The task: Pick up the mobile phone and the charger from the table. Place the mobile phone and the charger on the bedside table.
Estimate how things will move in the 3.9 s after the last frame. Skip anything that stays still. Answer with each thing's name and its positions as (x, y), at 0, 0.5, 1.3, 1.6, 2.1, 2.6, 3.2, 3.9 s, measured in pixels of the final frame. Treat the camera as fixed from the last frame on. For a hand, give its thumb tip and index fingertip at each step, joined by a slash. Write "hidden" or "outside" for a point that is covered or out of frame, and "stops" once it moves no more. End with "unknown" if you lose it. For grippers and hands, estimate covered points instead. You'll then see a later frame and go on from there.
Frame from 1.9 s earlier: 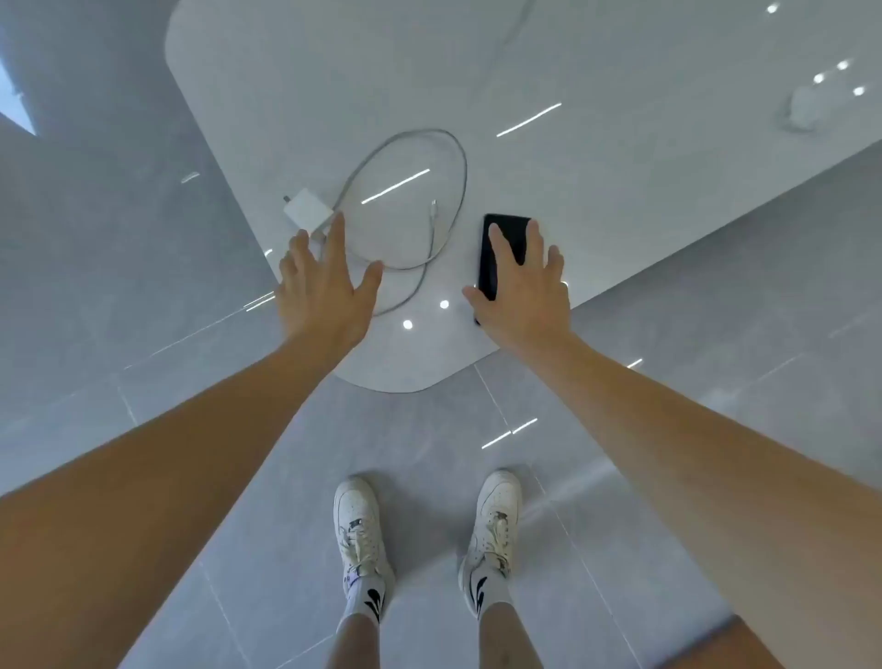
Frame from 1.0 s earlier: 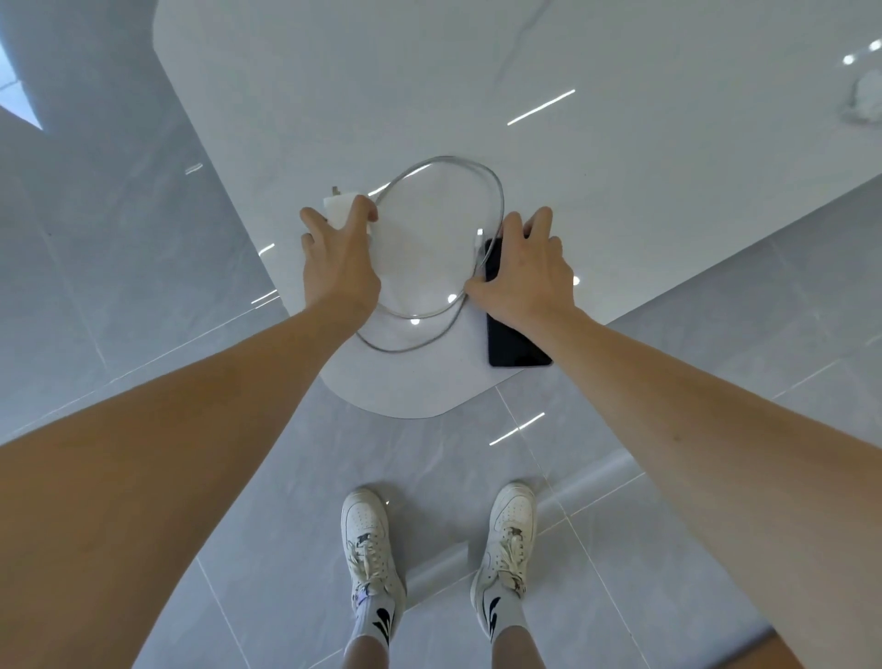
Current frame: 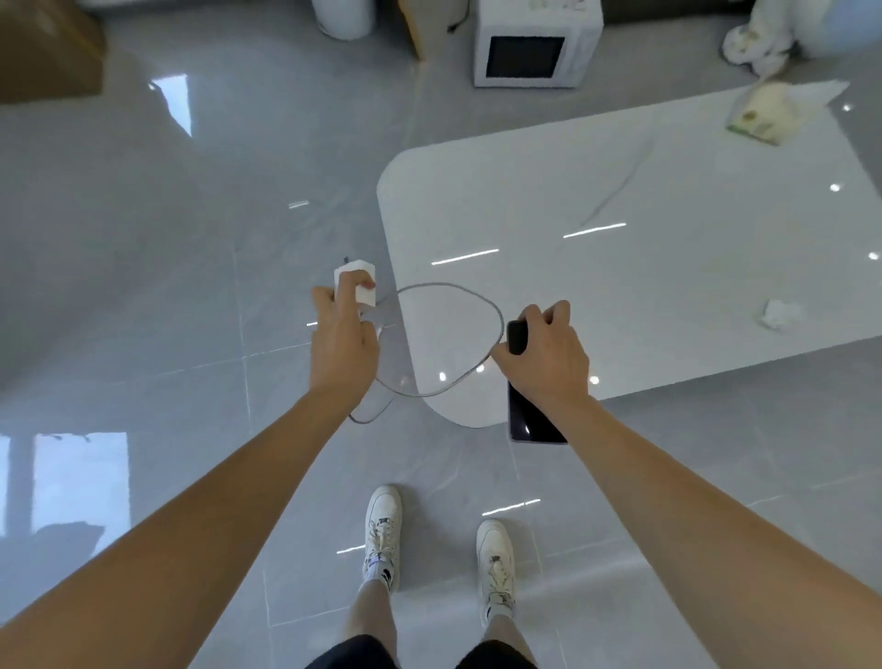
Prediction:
black mobile phone: (535, 385) (343, 459) outside hidden hidden hidden outside outside
white charger with cable: (356, 283) outside hidden hidden hidden hidden outside outside
left hand: (351, 330)/(371, 290) outside unknown
right hand: (502, 346)/(528, 334) (244, 453)/(274, 398) outside unknown

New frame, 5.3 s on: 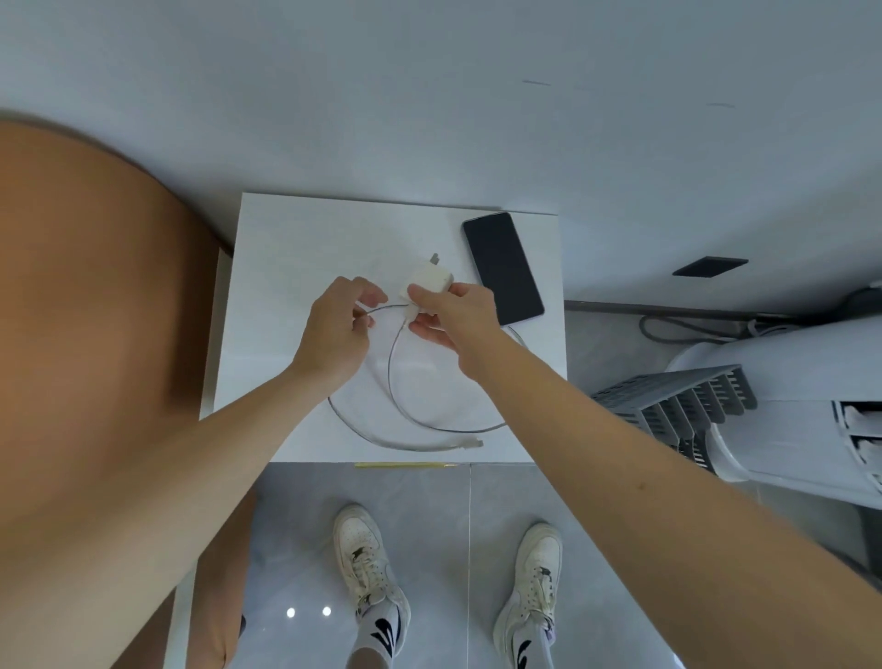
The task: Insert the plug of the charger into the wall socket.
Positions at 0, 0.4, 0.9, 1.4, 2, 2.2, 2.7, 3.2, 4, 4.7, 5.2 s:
white charger with cable: (429, 283) (455, 297) (517, 313) (653, 360) (780, 349) (771, 332) (709, 286) (710, 279) (707, 277) (711, 270) (712, 268)
left hand: (350, 319)/(379, 301) (403, 388)/(406, 381) (450, 470)/(451, 462) (578, 468)/(551, 471) (673, 365)/(662, 379) (685, 324)/(669, 338) (658, 282)/(640, 290) (655, 277)/(638, 282) stops
right hand: (409, 295)/(418, 300) (440, 307)/(446, 311) (502, 323)/(504, 323) (638, 365)/(631, 361) (755, 347)/(751, 351) (751, 325)/(745, 340) (691, 293)/(698, 289) (691, 285)/(699, 282) (688, 284)/(694, 281) (691, 278)/(697, 275) (694, 274)/(700, 273)

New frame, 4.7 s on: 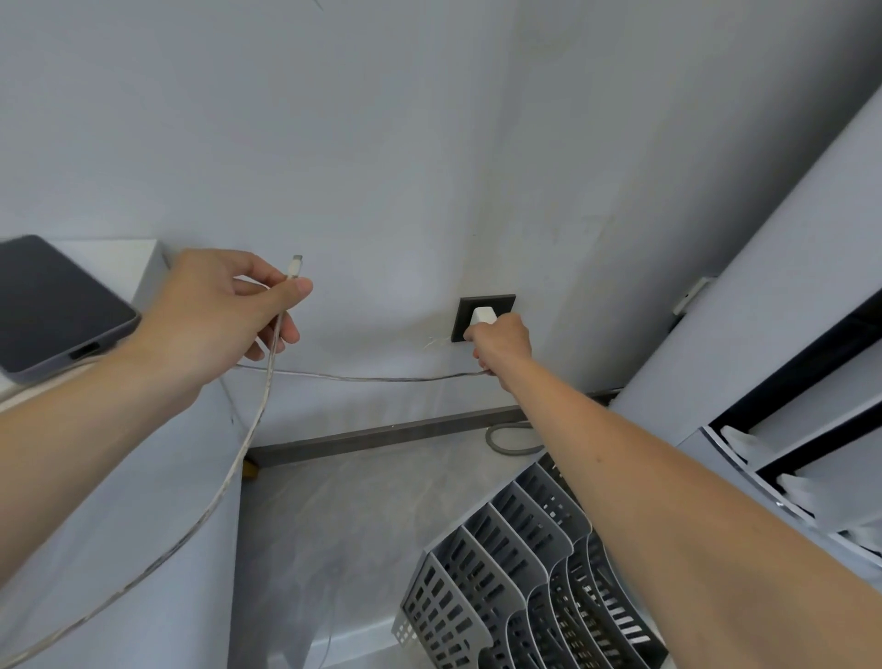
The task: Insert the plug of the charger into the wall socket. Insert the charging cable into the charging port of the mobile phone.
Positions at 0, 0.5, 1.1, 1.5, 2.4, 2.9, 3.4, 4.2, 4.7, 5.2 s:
black mobile phone: (52, 305) (52, 305) (52, 305) (52, 305) (52, 305) (52, 305) (83, 306) (64, 301) (55, 307) (28, 335)
left hand: (307, 275)/(296, 296) (309, 272)/(298, 292) (312, 275)/(299, 294) (310, 274)/(299, 295) (269, 257)/(292, 285) unknown
right hand: (468, 335)/(480, 335) (468, 329)/(480, 330) (467, 331)/(479, 332) (465, 329)/(494, 328) (300, 323)/(284, 315) (170, 369)/(169, 387) (127, 359)/(134, 396) (110, 366)/(102, 397) (88, 367)/(87, 409) (1, 445)/(28, 482)

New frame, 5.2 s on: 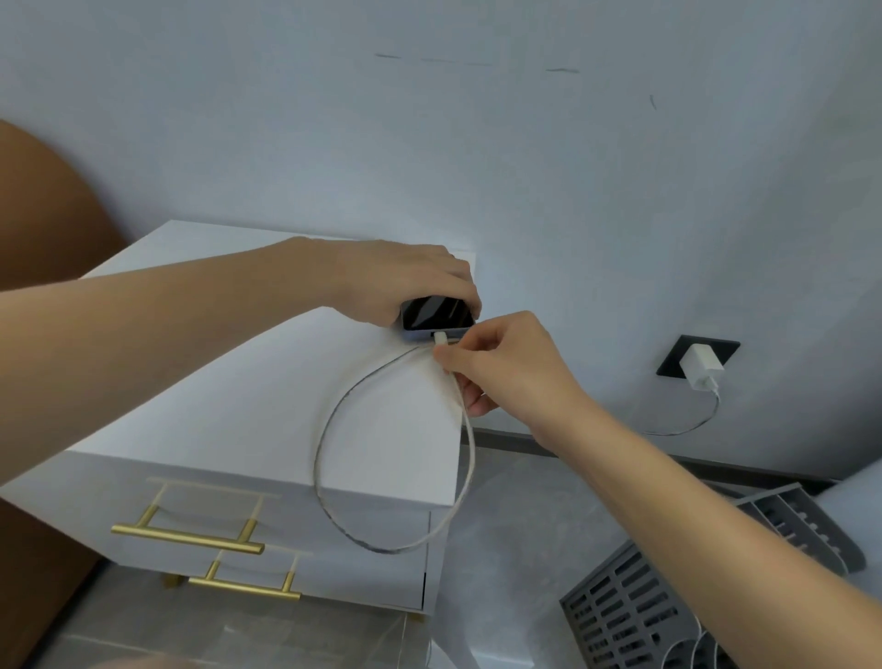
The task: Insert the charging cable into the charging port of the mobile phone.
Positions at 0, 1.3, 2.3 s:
left hand: (398, 307)/(470, 295) (372, 319)/(372, 294) (370, 320)/(370, 303)
right hand: (443, 354)/(452, 378) (479, 330)/(492, 353) (477, 327)/(491, 350)

